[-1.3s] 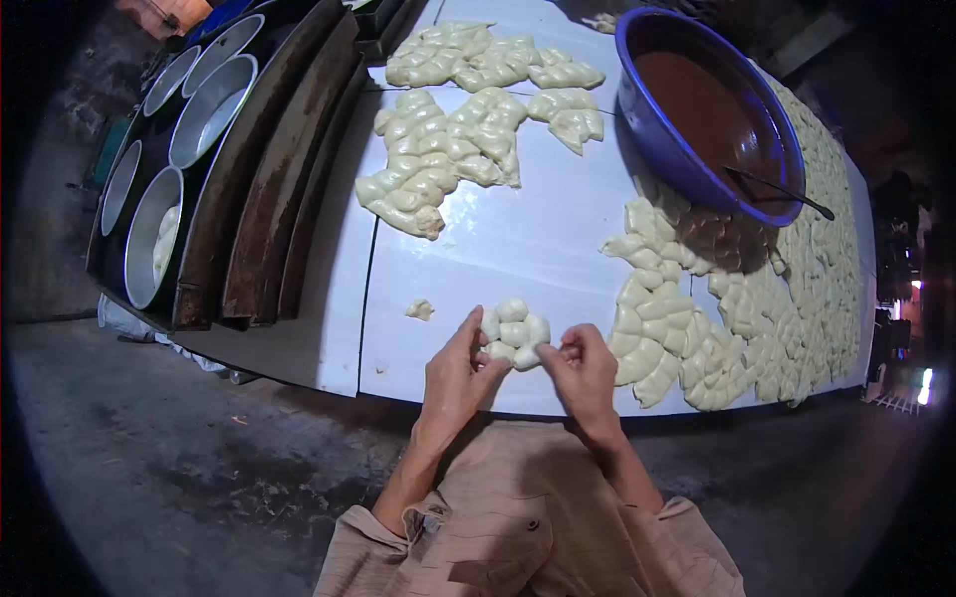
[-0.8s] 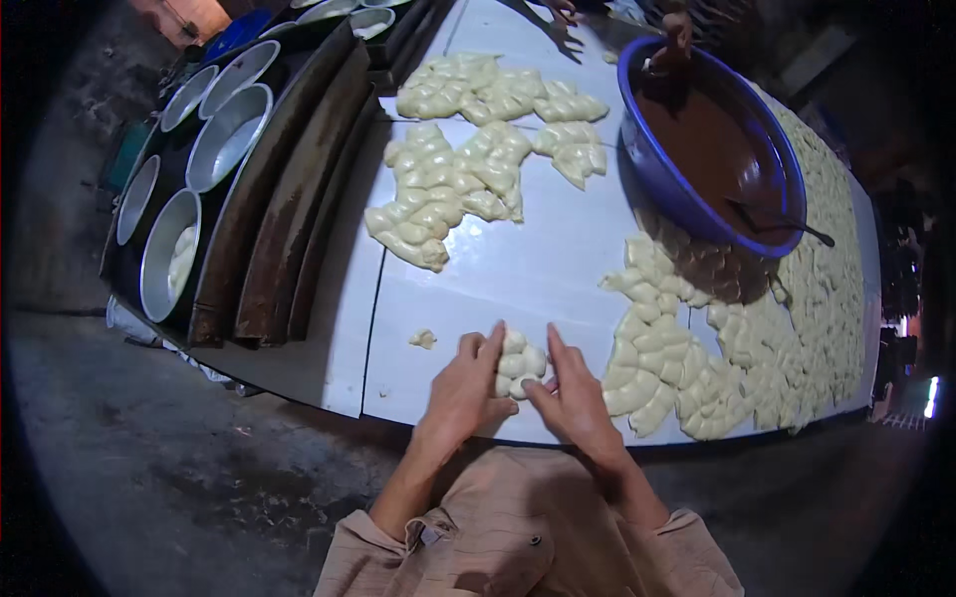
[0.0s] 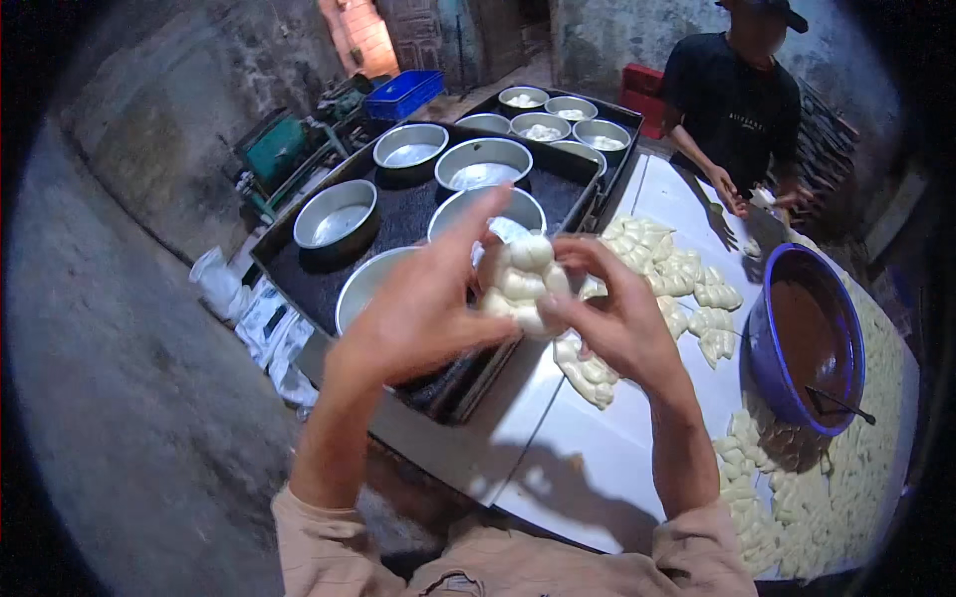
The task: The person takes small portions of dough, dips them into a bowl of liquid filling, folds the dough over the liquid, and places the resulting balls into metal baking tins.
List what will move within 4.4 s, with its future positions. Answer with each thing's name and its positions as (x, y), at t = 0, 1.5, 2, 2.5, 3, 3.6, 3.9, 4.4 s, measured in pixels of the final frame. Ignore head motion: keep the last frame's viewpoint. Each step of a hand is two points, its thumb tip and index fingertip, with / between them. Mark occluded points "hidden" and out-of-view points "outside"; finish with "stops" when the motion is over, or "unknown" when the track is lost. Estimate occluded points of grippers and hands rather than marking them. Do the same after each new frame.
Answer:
cluster of dough balls: (523, 285) (488, 232) stops
small dough piece: hidden (648, 363) (639, 367) (672, 404) (667, 447) (655, 468) (671, 458) (737, 444)
left hand: (513, 331)/(509, 186) (614, 408)/(618, 383) (616, 375)/(618, 357) (666, 421)/(660, 400) (641, 446)/(640, 440) (571, 460)/(575, 444) (595, 480)/(592, 421) (743, 468)/(738, 403)
right hand: (552, 300)/(555, 255) (679, 370)/(687, 368) (652, 380)/(652, 374) (685, 400)/(677, 393) (660, 442)/(659, 430) (655, 466)/(644, 460) (659, 462)/(663, 450) (751, 433)/(742, 427)

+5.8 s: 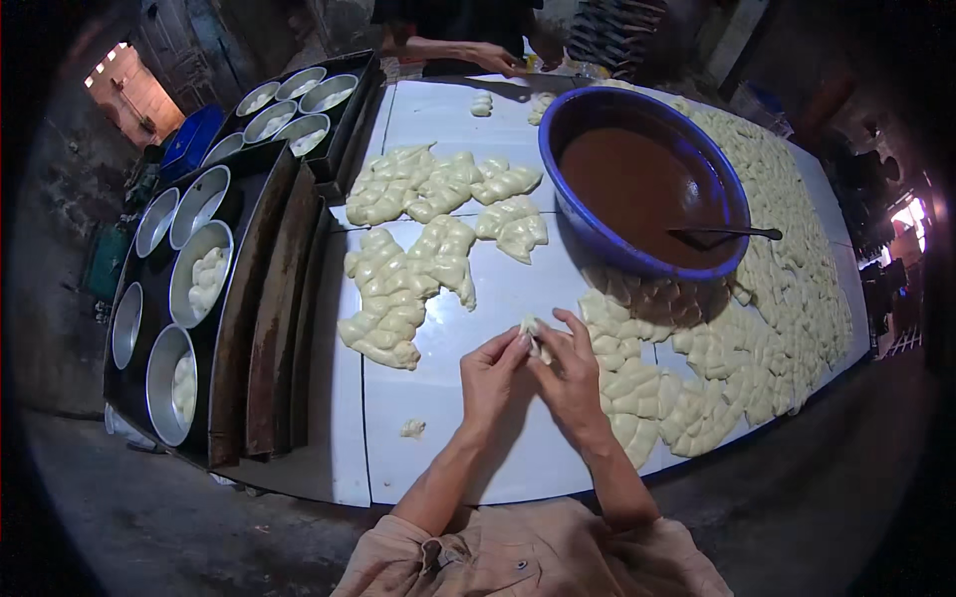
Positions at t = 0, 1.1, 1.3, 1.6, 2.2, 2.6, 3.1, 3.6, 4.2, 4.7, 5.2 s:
small dough piece: (530, 333) (502, 393) (495, 414) (499, 410) (497, 405) stops
small dough piece: hidden hidden hidden hidden (630, 369) (634, 348) (650, 351) (634, 349) (652, 355) (633, 247) (628, 234)
left hand: (526, 337)/(523, 327) (494, 381)/(496, 377) (474, 391)/(472, 385) (468, 419)/(474, 394) (534, 393)/(532, 364) (612, 363)/(615, 342) (619, 348)/(624, 331) (633, 359)/(628, 342) (681, 379)/(638, 288) (571, 361)/(563, 334) (589, 352)/(584, 331)
right hand: (535, 356)/(544, 321) (505, 381)/(509, 370) (494, 414)/(493, 395) (510, 411)/(513, 383) (651, 365)/(657, 364) (646, 354)/(649, 356) (661, 349)/(652, 333) (632, 351)/(632, 341) (663, 342)/(656, 330) (627, 242)/(629, 242) (619, 211)/(616, 218)

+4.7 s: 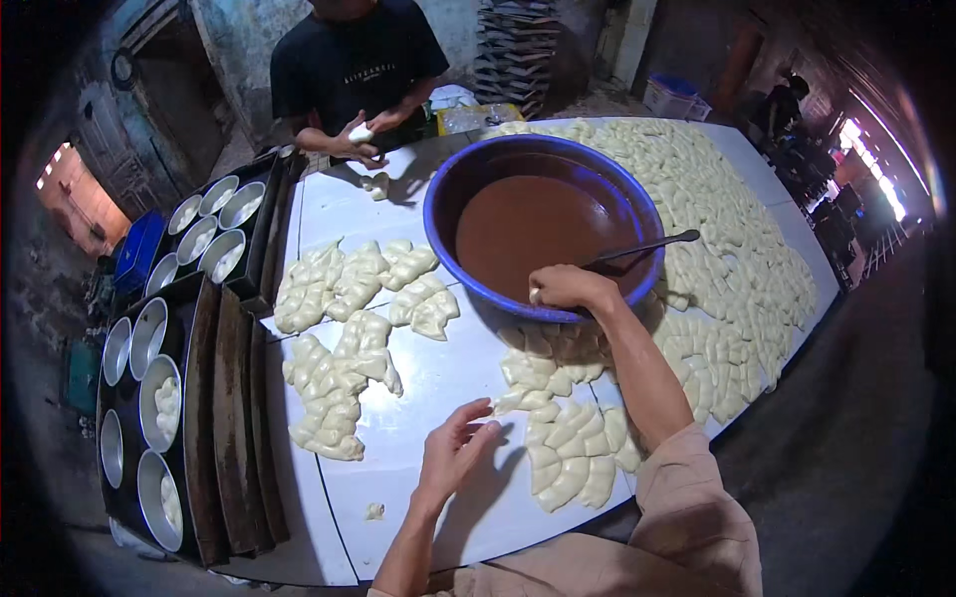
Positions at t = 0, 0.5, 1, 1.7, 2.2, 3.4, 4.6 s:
small dough piece: (538, 296) (525, 287) (471, 376) (428, 419) (434, 440) hidden (426, 458)
small dough piece: hidden hidden hidden hidden hidden (525, 398) (616, 393)
left hand: (495, 424)/(484, 400) (509, 413)/(503, 392) (447, 380)/(468, 369) (416, 394)/(421, 386) (431, 431)/(441, 416) (496, 418)/(503, 396) (564, 413)/(567, 369)
right hand: (530, 292)/(535, 290) (511, 268)/(512, 274) (484, 348)/(471, 337) (431, 417)/(426, 407) (435, 420)/(445, 415) (528, 401)/(545, 386) (604, 390)/(603, 385)

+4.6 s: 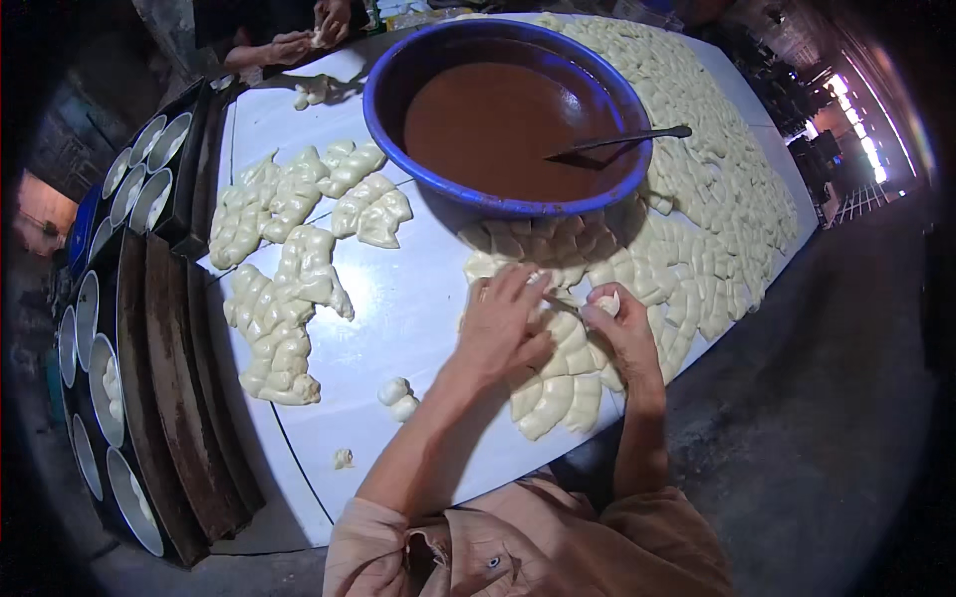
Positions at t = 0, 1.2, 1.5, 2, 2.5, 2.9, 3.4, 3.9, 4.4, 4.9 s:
small dough piece: (603, 304) (545, 308) (529, 323) (502, 191) (448, 278) (381, 334) (374, 351) (360, 389) (378, 405) (378, 412)
left hand: (545, 328)/(547, 276) (527, 323)/(495, 273) (572, 339)/(502, 239) (454, 314)/(452, 295) (421, 282)/(452, 271) (386, 334)/(387, 325) (370, 349)/(377, 337) (351, 376)/(362, 362) (378, 410)/(376, 395) (300, 399)/(289, 389)
right hand: (591, 302)/(588, 295) (544, 312)/(551, 284) (542, 294)/(534, 282) (493, 184)/(503, 183) (455, 233)/(448, 228) (401, 345)/(392, 317) (395, 372)/(389, 350) (368, 386)/(366, 360) (379, 387)/(368, 367) (352, 294)/(357, 260)

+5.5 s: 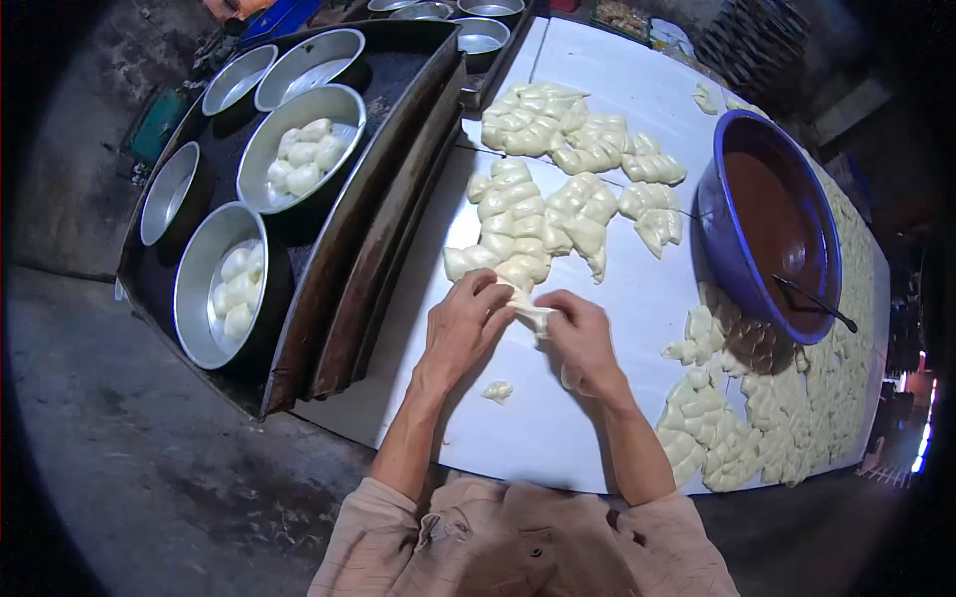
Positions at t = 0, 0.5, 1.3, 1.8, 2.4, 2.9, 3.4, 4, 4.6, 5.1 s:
small dough piece: (527, 310) (546, 304) (619, 338) (620, 342) (735, 332) (750, 278) (756, 284) (614, 315) (619, 331) (617, 358)
left hand: (507, 311)/(506, 291) (526, 312)/(534, 262) (537, 331)/(540, 300) (617, 341)/(611, 310) (732, 375)/(710, 296) (679, 345)/(673, 323) (701, 324)/(696, 312) (612, 323)/(608, 308) (616, 320)/(611, 310) (617, 345)/(617, 331)
right hand: (549, 313)/(541, 304) (541, 311)/(550, 297) (628, 339)/(619, 314) (639, 327)/(641, 323) (772, 313)/(765, 311) (749, 264)/(745, 266) (770, 250)/(761, 254) (617, 340)/(623, 311) (618, 348)/(623, 314) (626, 330)/(628, 335)

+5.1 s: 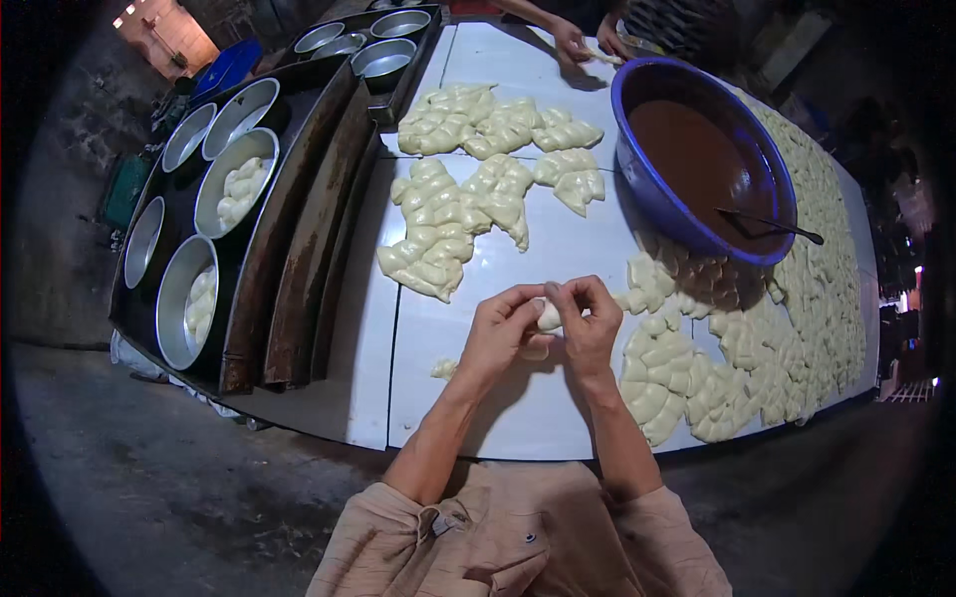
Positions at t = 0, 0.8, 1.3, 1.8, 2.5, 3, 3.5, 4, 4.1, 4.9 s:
small dough piece: (548, 315) (515, 313) stops
small dough piece: hidden (385, 258) (385, 258) (384, 273) (414, 247) (426, 255) (466, 259) (624, 266) (643, 265) (705, 200)
left hand: (544, 302)/(547, 291) (421, 309)/(418, 296) (393, 278)/(381, 256) (401, 289)/(381, 266) (421, 268)/(409, 245) (416, 274)/(418, 249) (470, 284)/(461, 253) (621, 280)/(587, 209) (654, 292)/(618, 218) (615, 270)/(609, 257)
right hand: (550, 286)/(557, 292) (524, 301)/(523, 284) (469, 268)/(478, 266) (406, 283)/(393, 264) (423, 257)/(427, 244) (415, 267)/(417, 255) (473, 262)/(467, 248) (613, 265)/(611, 250) (650, 259)/(638, 248) (700, 181)/(694, 189)

